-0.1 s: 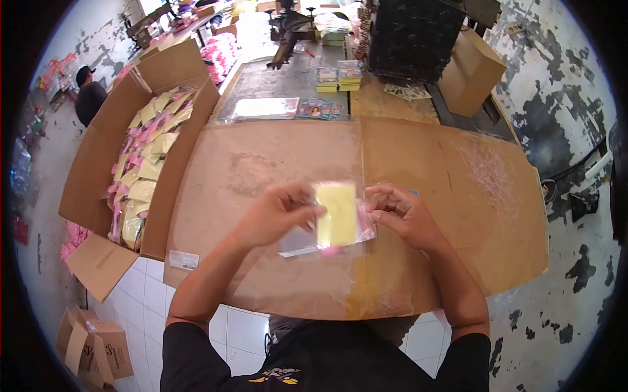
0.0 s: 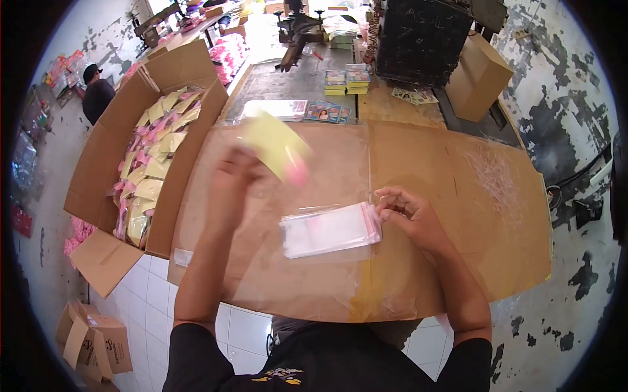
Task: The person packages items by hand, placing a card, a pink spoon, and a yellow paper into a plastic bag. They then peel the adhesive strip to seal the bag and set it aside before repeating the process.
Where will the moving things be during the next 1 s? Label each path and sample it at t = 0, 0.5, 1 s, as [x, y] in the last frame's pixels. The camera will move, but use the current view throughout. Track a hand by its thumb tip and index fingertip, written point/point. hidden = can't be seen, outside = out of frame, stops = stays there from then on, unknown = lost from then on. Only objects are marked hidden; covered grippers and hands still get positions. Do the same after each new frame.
right hand: [383, 214]/[376, 194] [375, 220]/[368, 206] [377, 218]/[368, 204]

